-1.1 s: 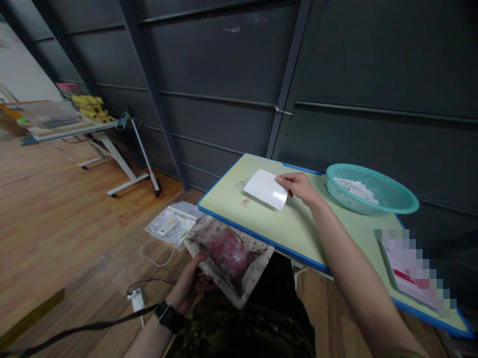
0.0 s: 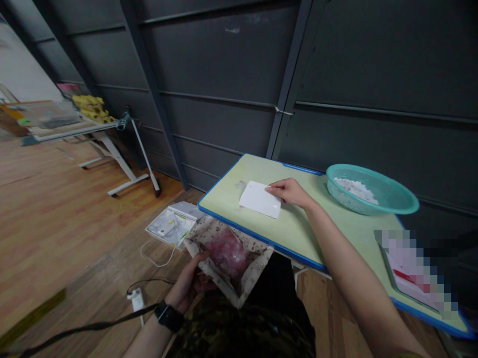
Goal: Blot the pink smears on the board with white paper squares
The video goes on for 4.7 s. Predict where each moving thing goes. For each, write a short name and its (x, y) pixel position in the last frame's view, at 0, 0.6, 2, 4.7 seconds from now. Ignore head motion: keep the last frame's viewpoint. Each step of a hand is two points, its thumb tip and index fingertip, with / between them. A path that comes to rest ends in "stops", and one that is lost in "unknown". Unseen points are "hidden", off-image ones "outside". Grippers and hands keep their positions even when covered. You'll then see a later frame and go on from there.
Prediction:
white paper square: (261, 199) (263, 198) (252, 203) hidden
right hand: (267, 190)/(267, 195) (269, 191)/(267, 194) (258, 197)/(255, 200) unknown

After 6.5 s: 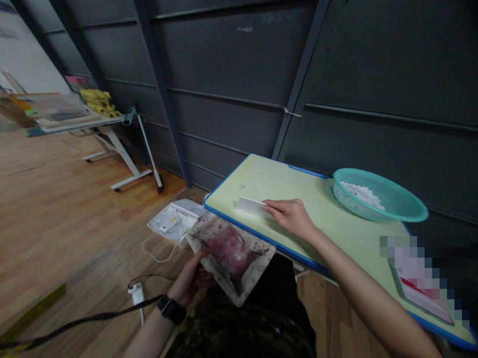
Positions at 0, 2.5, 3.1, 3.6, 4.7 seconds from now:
white paper square: (254, 208) (264, 191) (269, 199) hidden (290, 209)
fabric-lined wicker basket: hidden (237, 290) (246, 292) (232, 189) (280, 148)
right hand: (265, 208)/(260, 205) (274, 194)/(267, 191) (315, 226)/(305, 222) unknown

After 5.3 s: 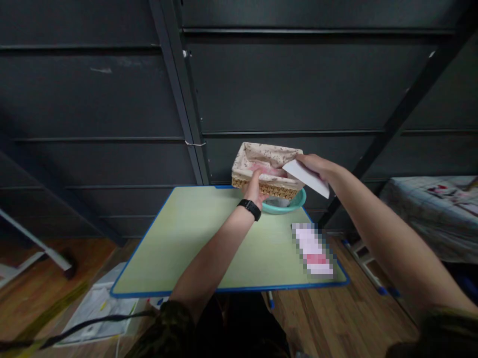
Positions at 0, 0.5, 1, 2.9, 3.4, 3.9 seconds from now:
white paper square: (306, 177) (313, 173) (304, 172) (271, 180) stops
fabric-lined wicker basket: (267, 170) (285, 180) (280, 181) stops
left hand: (262, 169)/(260, 173) (258, 182)/(259, 192) (259, 198)/(252, 196) unknown
right hand: (293, 157)/(292, 167) (300, 160)/(302, 170) (294, 160)/(296, 166) (328, 271)/(322, 262) (318, 268)/(317, 257) (313, 268)/(319, 260)

